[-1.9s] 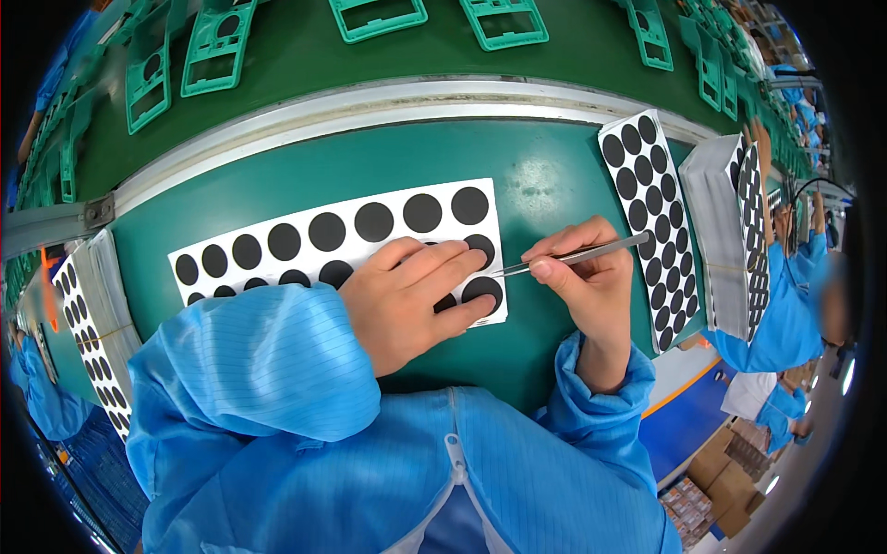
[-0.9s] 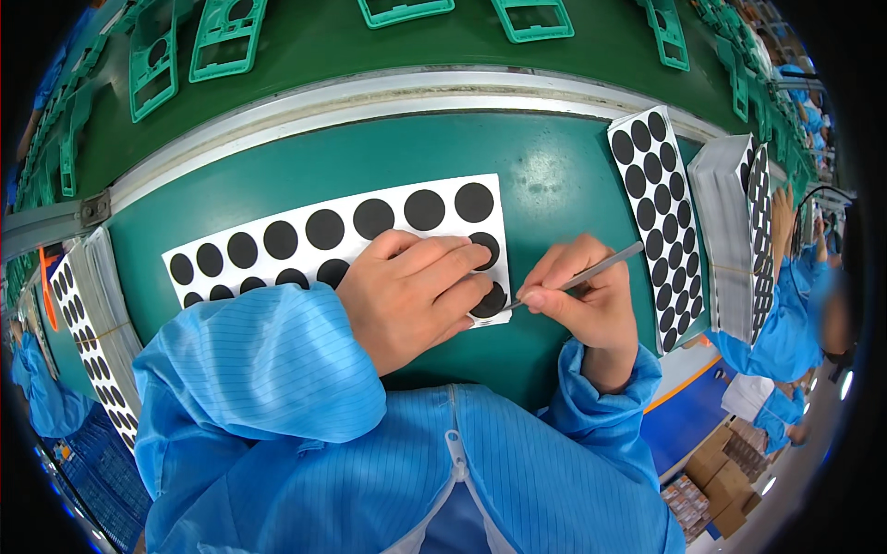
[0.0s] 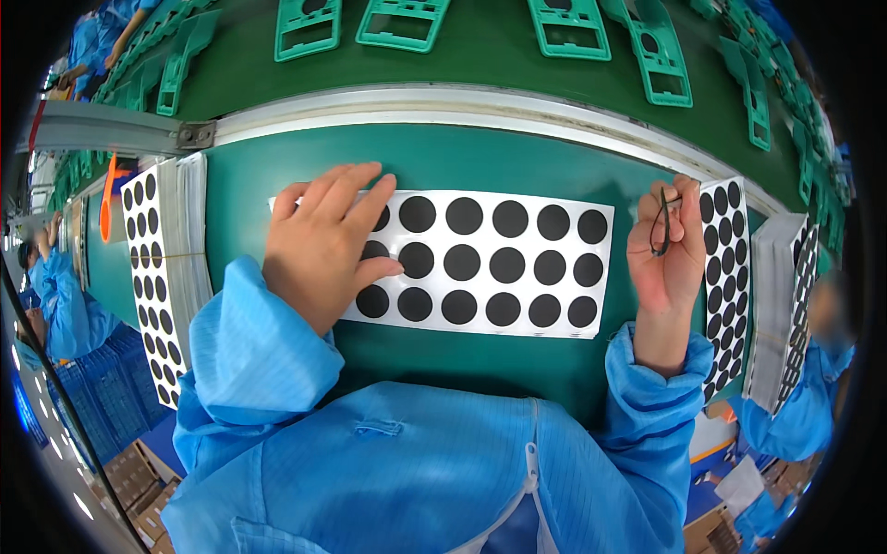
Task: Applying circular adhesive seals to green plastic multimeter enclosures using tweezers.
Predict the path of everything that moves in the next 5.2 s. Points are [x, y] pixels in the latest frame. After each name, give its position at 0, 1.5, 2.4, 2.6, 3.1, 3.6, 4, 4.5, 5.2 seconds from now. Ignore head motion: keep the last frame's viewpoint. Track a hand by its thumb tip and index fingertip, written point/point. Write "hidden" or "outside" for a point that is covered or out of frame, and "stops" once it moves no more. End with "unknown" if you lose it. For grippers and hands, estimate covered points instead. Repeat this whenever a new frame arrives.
metal tweezers: [665, 215] [705, 213] hidden hidden [627, 211] [629, 214] [631, 215] [633, 218] [618, 210]
black ring seal: [660, 233] [715, 210] hidden hidden hidden hidden hidden [585, 232] [573, 227]
green multimeter enclosure: hidden hidden hidden hidden hidden [167, 61] [194, 56] [222, 53] outside
green multimeter enclosure: hidden hidden [178, 60] [178, 60] [229, 19] [286, 15] stops
left hand: [386, 263]/[389, 190] [163, 326]/[145, 311] [511, 309]/[512, 217] [485, 20]/outside [253, 51]/[213, 35] [192, 51]/[167, 69] [202, 55]/[194, 62] [203, 54]/[200, 61] [226, 6]/outside
right hand: [692, 193]/[686, 198] [714, 201]/[707, 205] [704, 187]/[690, 202] [683, 189]/[669, 190] [655, 205]/[654, 197] [664, 202]/[655, 197] [669, 210]/[661, 203] [638, 211]/[640, 219] [624, 198]/[626, 211]

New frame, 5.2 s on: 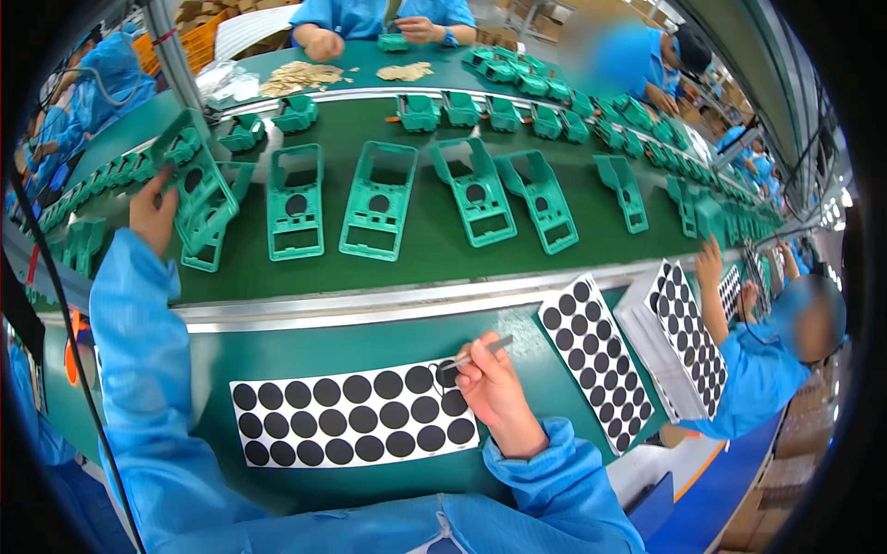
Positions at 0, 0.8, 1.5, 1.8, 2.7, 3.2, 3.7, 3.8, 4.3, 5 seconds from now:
metal tweezers: [477, 353] [492, 359] [446, 397] stops
black ring seal: [446, 375] [426, 358] [382, 381] [380, 382] [395, 376] [381, 381] stops
green multimeter enclosure: [194, 180] [346, 374] [335, 375] [332, 375] [328, 376] [329, 376] [329, 375] [330, 375] [336, 376] [341, 377]
left hand: [171, 195]/[170, 170] [361, 411]/[349, 344] [355, 420]/[354, 354] stops
right hand: [479, 343]/[484, 352] [486, 346]/[492, 351] [422, 389]/[442, 382] [418, 387]/[439, 382] [433, 383]/[454, 380] [417, 387]/[440, 383] [415, 387]/[438, 383] stops

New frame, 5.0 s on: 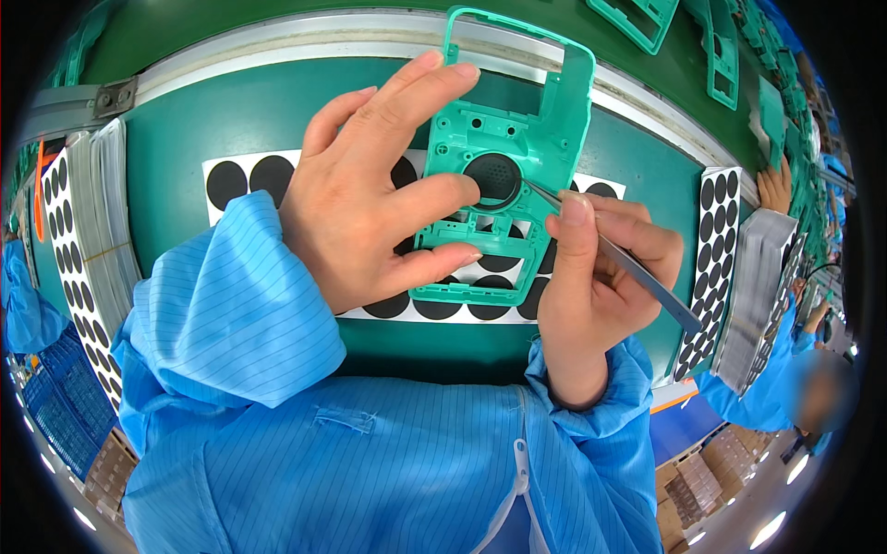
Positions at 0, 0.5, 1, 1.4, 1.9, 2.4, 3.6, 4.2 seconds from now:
metal tweezers: [614, 255] [593, 272] [621, 273] [663, 250] [644, 238] [635, 208] [637, 209] [625, 199]
white sheet of black circular seals: [412, 238] [412, 238] [412, 238] [412, 238] [412, 238] [412, 238] [418, 216] [424, 222]
green multimeter enclosure: [499, 165] [509, 151] [538, 132] hidden hidden hidden hidden hidden
left hand: [443, 251]/[458, 194] [450, 250]/[481, 208] [441, 252]/[491, 202] outside outside outside [411, 296]/[490, 188] [482, 248]/[520, 187]
right hand: [563, 211]/[603, 220] [533, 215]/[566, 224] [576, 234]/[607, 240] [649, 225]/[663, 229] [627, 210]/[636, 215] [626, 185]/[627, 192] [609, 187]/[621, 188] [589, 179]/[605, 177]

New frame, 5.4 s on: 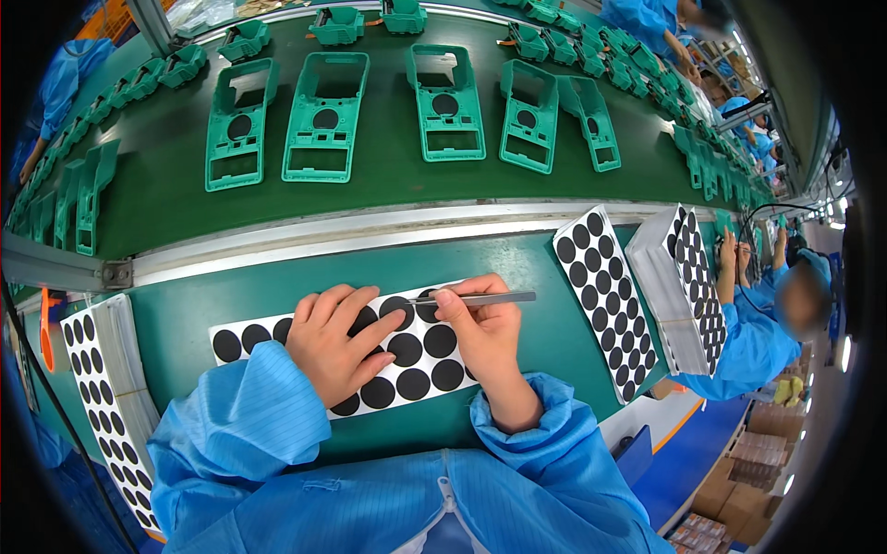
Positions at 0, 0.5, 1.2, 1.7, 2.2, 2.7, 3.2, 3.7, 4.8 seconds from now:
metal tweezers: hidden [470, 299] [468, 303] [467, 314] [482, 341] [508, 276] [479, 286] [477, 287] [466, 287]
white sheet of black circular seals: [346, 353] [346, 353] [346, 353] [346, 353] [346, 353] [367, 356] [347, 360] stops
black ring seal: [396, 312] [396, 312] [396, 312] [395, 316] [401, 318] [436, 282] [414, 300] [409, 309] [394, 306]
green multimeter enclosure: [94, 197] [94, 197] [94, 197] [94, 197] [94, 197] [94, 197] [128, 160] [196, 150] [196, 150]
green multimeter enclosure: hidden hidden [77, 207] [77, 207] [77, 207] [77, 207] [77, 207] [81, 186] [132, 127]
left hand: [384, 359]/[399, 319] [379, 357]/[393, 318] [385, 354]/[395, 316] [387, 339]/[396, 307] [402, 354]/[406, 308] [404, 342]/[400, 269] [145, 170]/[104, 160] [153, 117]/[119, 119] [112, 139]/[115, 123]

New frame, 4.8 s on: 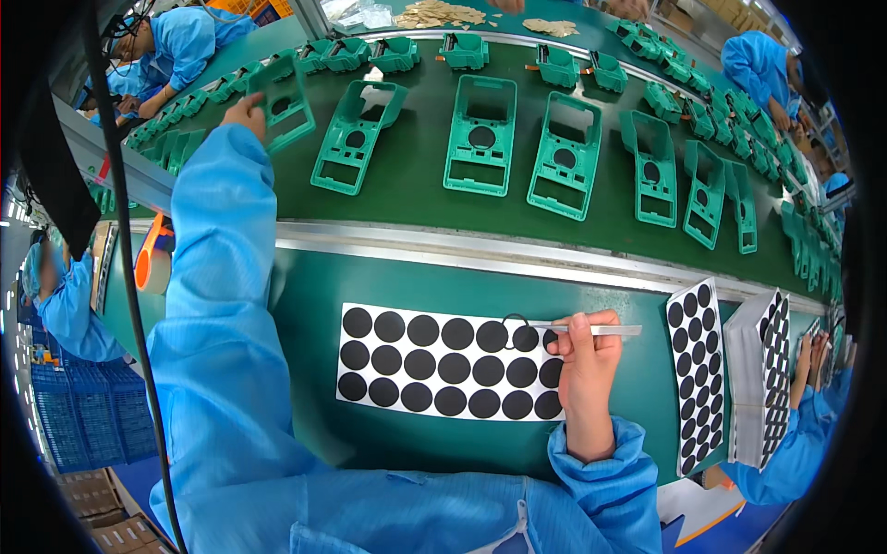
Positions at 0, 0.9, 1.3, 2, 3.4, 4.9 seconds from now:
metal tweezers: [586, 328] [576, 354] [563, 359] [557, 359] [550, 360] [585, 336]
black ring seal: [516, 331] [485, 323] [478, 326] [473, 325] [471, 326] [300, 137]
green multimeter enclosure: [281, 104] [474, 314] [478, 315] [478, 316] [477, 317] [300, 136]
left hand: [247, 109]/[252, 95] [455, 363]/[459, 285] [457, 375]/[468, 300] [452, 376]/[470, 304] [457, 373]/[463, 332] [274, 159]/[280, 136]
right hand: [575, 317]/[582, 322] [556, 335]/[572, 339] [540, 341]/[563, 340] [538, 338]/[557, 342] [519, 339]/[540, 339] [580, 319]/[584, 323]

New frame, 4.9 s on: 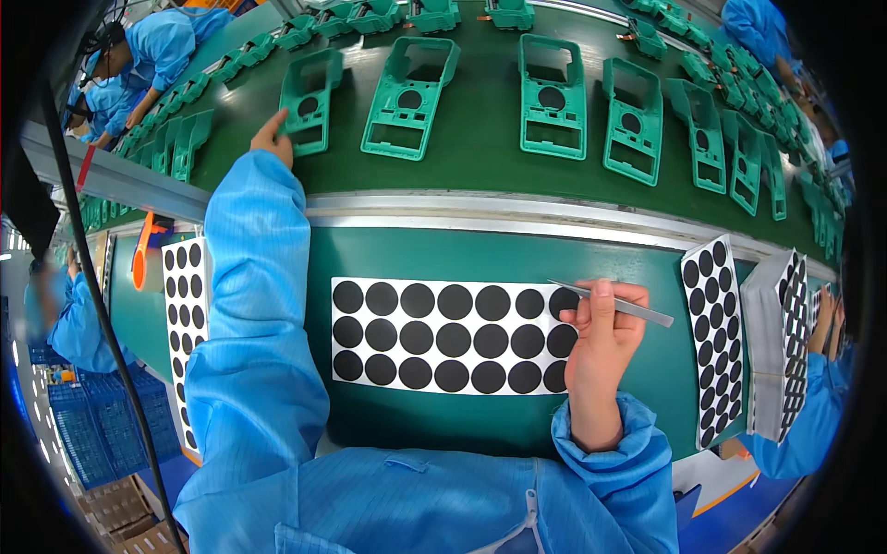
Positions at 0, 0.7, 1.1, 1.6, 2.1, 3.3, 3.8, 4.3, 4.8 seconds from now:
metal tweezers: [613, 302] [611, 304] [580, 311] [571, 317] [570, 330] [571, 296] [582, 300] [588, 299] [615, 303]
black ring seal: [308, 105] [326, 104] [347, 116] stops
green multimeter enclosure: [308, 104] [326, 100] [347, 115] stops
green multimeter enclosure: [190, 144] [190, 144] [190, 144] [190, 144] [190, 144] [193, 143] [226, 127] [267, 100] [301, 96]
left hand: [283, 130]/[288, 106] [371, 141]/[363, 126] [428, 235]/[431, 206] [487, 327]/[502, 311] [492, 325]/[509, 300] [237, 124]/[217, 129] [251, 125]/[233, 117] [290, 115]/[282, 84] [324, 99]/[313, 66]
right hand: [607, 284]/[611, 288] [595, 285]/[602, 288] [551, 299]/[564, 298] [539, 303]/[550, 303] [533, 318]/[548, 319] [575, 281]/[584, 289] [571, 287]/[580, 294] [577, 289]/[585, 294] [605, 293]/[597, 299]

